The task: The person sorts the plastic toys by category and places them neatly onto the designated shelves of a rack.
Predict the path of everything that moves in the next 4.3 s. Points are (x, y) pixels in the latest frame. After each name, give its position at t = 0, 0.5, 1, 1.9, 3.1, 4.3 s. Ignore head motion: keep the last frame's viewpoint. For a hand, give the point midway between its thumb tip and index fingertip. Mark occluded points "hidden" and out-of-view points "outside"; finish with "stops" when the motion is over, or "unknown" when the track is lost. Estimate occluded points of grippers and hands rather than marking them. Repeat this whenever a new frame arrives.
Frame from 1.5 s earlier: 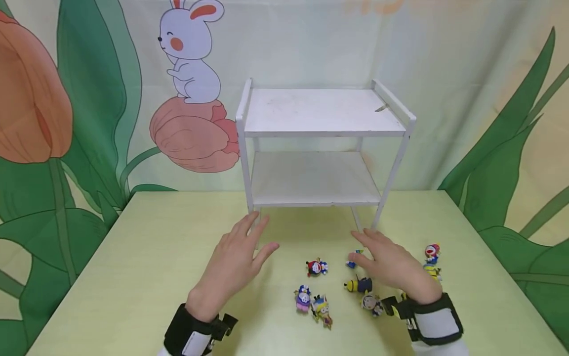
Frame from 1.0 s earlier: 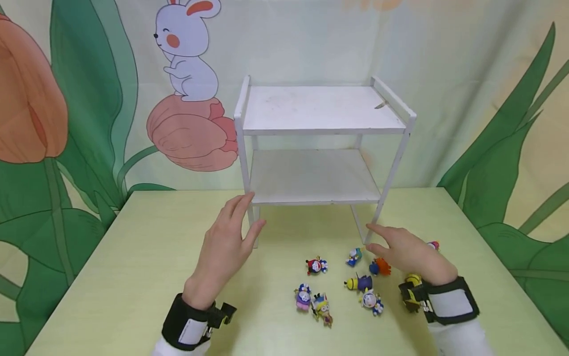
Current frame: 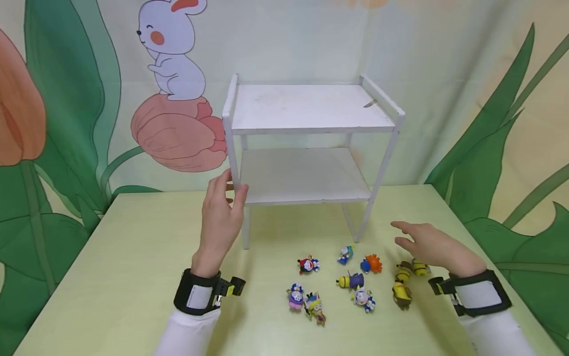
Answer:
Doraemon figure with pink hat: (421, 247) (421, 247) (421, 247) (421, 247) (420, 251) (426, 222)
right hand: (374, 227) (397, 225) (408, 227) (403, 230) (396, 237) (400, 213)

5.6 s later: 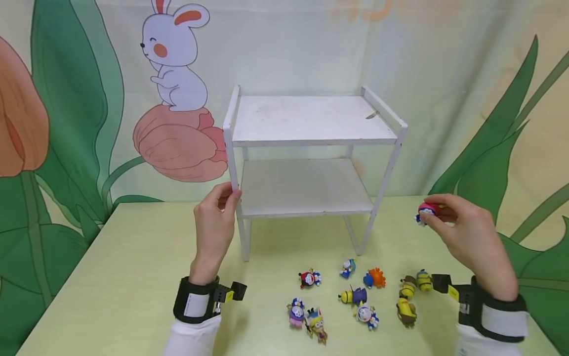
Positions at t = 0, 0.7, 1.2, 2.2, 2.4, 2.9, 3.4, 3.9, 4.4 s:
Doraemon figure with pink hat: (426, 213) (386, 204) (339, 188) (254, 181) (252, 181) (249, 182) (249, 184) stops
right hand: (400, 207) (365, 199) (324, 188) (246, 180) (244, 181) (242, 182) (242, 183) (242, 181) (251, 186)

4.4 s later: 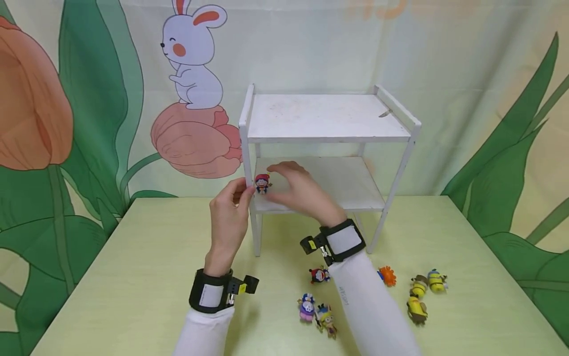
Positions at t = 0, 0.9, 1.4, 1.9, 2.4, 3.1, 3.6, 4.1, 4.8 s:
Doraemon figure with teal hat: (359, 265) (359, 265) (359, 265) (359, 265) (359, 265) (359, 265) (357, 269) (359, 259) (366, 241)
right hand: (263, 182) (317, 204) (329, 220) (338, 229) (342, 238) (343, 247) (341, 250) (340, 245) (345, 233)

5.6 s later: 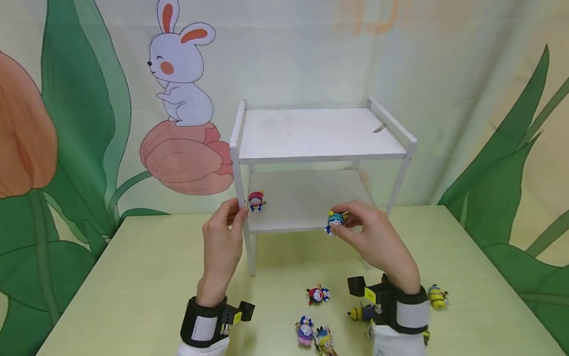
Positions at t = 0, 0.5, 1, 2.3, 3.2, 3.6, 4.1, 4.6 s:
Doraemon figure with teal hat: (335, 222) (308, 203) (289, 194) (276, 200) stops
right hand: (319, 217) (298, 198) (281, 189) (270, 193) (270, 192) (269, 192) (271, 197) (289, 201)

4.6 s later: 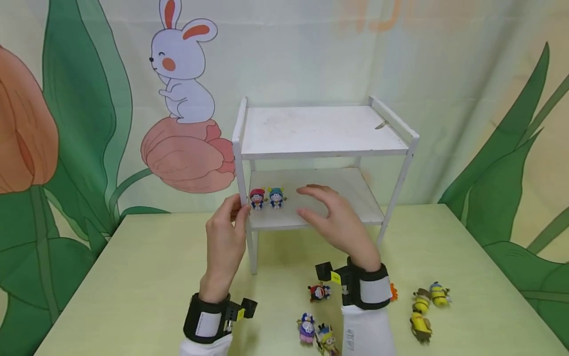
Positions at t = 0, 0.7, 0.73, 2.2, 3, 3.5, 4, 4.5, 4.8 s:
Doraemon figure with red and black hat: (319, 292) (319, 292) (319, 292) (319, 292) (318, 292) (321, 284) (323, 273) (318, 247) (317, 239)
right hand: (290, 198) (314, 225) (313, 228) (306, 277) (307, 286) (306, 275) (306, 261) (303, 240) (302, 233)

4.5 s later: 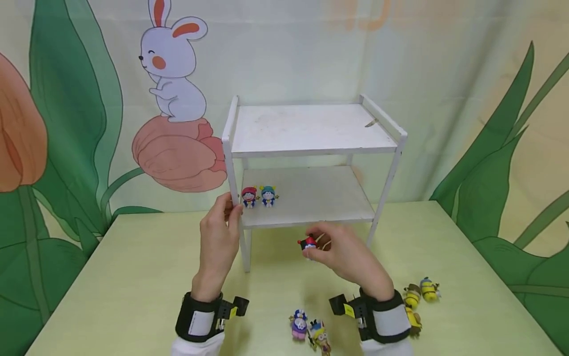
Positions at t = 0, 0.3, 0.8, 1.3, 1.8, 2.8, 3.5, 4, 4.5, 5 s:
Doraemon figure with red and black hat: (309, 245) (306, 237) (306, 215) (299, 192) (293, 191) (289, 194) stops
right hand: (295, 238) (295, 231) (293, 211) (288, 190) (283, 188) (280, 190) (279, 191) (279, 191) (282, 189) (292, 190)

